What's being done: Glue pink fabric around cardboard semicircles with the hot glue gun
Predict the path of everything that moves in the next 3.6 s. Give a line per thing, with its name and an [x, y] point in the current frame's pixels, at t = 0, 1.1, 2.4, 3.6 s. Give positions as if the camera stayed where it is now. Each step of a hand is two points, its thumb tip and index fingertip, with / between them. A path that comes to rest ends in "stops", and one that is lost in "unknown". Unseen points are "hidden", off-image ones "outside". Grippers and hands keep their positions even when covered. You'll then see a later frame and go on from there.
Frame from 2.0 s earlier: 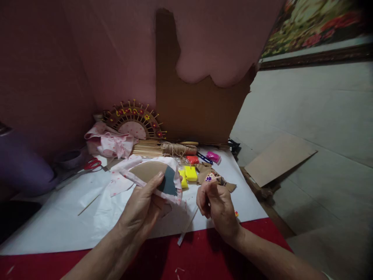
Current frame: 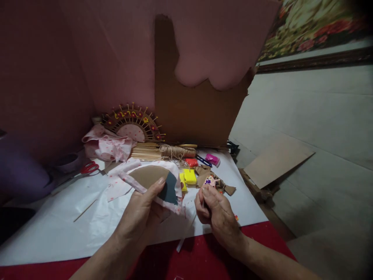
cardboard semicircle with pink fabric: [152, 180] [144, 175] [148, 180] [150, 181]
left hand: [165, 181]/[168, 174] [156, 176]/[160, 171] [164, 178]/[163, 174] [167, 180]/[165, 175]
right hand: [204, 186]/[203, 206] [191, 193]/[190, 205] unknown

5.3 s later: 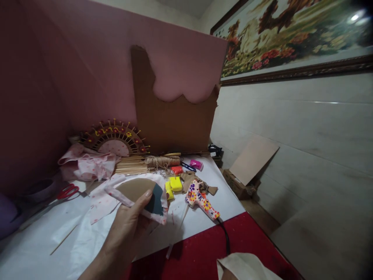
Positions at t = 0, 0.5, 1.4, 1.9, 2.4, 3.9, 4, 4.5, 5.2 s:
cardboard semicircle with pink fabric: [140, 193] [146, 194] [129, 191] [133, 195] [137, 197] [131, 192] [131, 192] [134, 193] [136, 195]
left hand: [155, 194]/[155, 188] [163, 195]/[165, 196] [145, 194]/[141, 180] [142, 191]/[143, 192] [143, 191]/[146, 188] [140, 191]/[136, 187] [140, 192]/[136, 188] [143, 192]/[142, 185] [147, 192]/[146, 187]

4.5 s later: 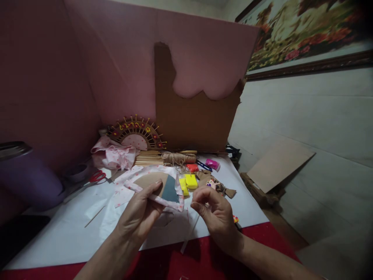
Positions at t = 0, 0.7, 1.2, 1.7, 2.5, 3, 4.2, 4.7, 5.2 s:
cardboard semicircle with pink fabric: [153, 184] [156, 186] [159, 185] [158, 187] [151, 182] [157, 185] [156, 185] [165, 193] [165, 196]
floral hot glue gun: [213, 187] [213, 187] [213, 187] [213, 187] [215, 195] [236, 206] [225, 200] [226, 189] [230, 195]
left hand: [161, 184]/[161, 177] [165, 185]/[164, 180] [169, 184]/[168, 178] [165, 187]/[166, 182] [161, 182]/[158, 175] [172, 194]/[166, 189] [169, 183]/[165, 180] [172, 191]/[185, 193] [163, 191]/[178, 184]
right hand: [194, 201]/[195, 206] [199, 208]/[190, 196] [209, 202]/[201, 192] [206, 211]/[199, 191] [217, 201]/[216, 191] [224, 218]/[224, 232] [218, 211]/[220, 229] [225, 191]/[219, 198] [228, 203]/[218, 214]

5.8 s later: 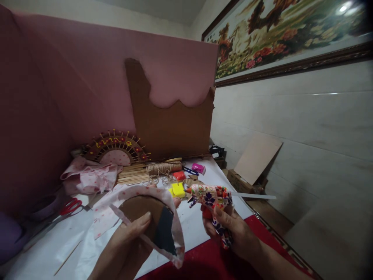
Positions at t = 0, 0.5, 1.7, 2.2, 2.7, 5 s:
cardboard semicircle with pink fabric: [149, 216] hidden [143, 210] stops
floral hot glue gun: [212, 199] [217, 194] [200, 234] [201, 230] [201, 231] [203, 227]
right hand: [214, 206]/[206, 215] [217, 200]/[208, 206] [198, 276]/[192, 251] [193, 272]/[188, 243] [194, 250]/[191, 246] [204, 276]/[190, 243]

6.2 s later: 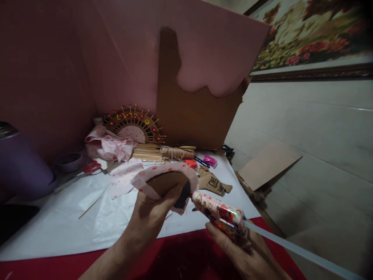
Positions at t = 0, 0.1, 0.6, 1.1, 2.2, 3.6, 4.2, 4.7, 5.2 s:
cardboard semicircle with pink fabric: [167, 183] [167, 183] [168, 183] [167, 183] [169, 185] [171, 189] [175, 193] [176, 193] [177, 196]
floral hot glue gun: [220, 213] [219, 212] [219, 213] [221, 212] [221, 209] [223, 210] [222, 203] [222, 204] [219, 201]
left hand: [181, 186]/[184, 182] [181, 186]/[184, 182] [181, 186]/[184, 182] [180, 186]/[180, 181] [178, 183]/[179, 182] [180, 185]/[182, 185] [184, 190]/[191, 189] [183, 190]/[189, 188] [185, 194]/[193, 192]
right hand: [220, 245]/[204, 225] [221, 241]/[203, 225] [219, 270]/[207, 225] [217, 267]/[208, 224] [220, 262]/[209, 221] [222, 233]/[205, 217] [217, 221]/[203, 210] [217, 232]/[205, 216] [213, 218]/[196, 205]

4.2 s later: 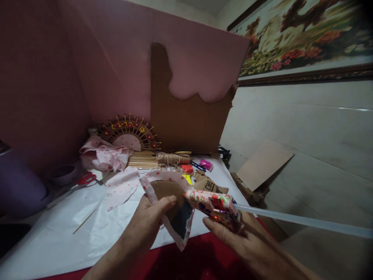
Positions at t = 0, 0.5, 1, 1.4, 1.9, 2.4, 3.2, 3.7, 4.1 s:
cardboard semicircle with pink fabric: [170, 200] [170, 199] [172, 203] [172, 202] [173, 205] [174, 208] stops
floral hot glue gun: [214, 207] [216, 208] [212, 204] [215, 206] [209, 203] [207, 203] [207, 201] [203, 203] [211, 204]
left hand: [179, 196]/[185, 195] [178, 196]/[184, 194] [180, 200]/[187, 198] [180, 199]/[187, 196] [182, 201]/[188, 197] [184, 202]/[189, 192] [185, 207]/[191, 196] [190, 208]/[195, 200] [187, 205]/[192, 197]
right hand: [210, 225]/[197, 215] [211, 236]/[200, 221] [207, 223]/[190, 211] [214, 228]/[196, 216] [216, 234]/[191, 216] [213, 236]/[188, 218] [208, 230]/[184, 214] [207, 242]/[181, 219] [209, 223]/[193, 213]

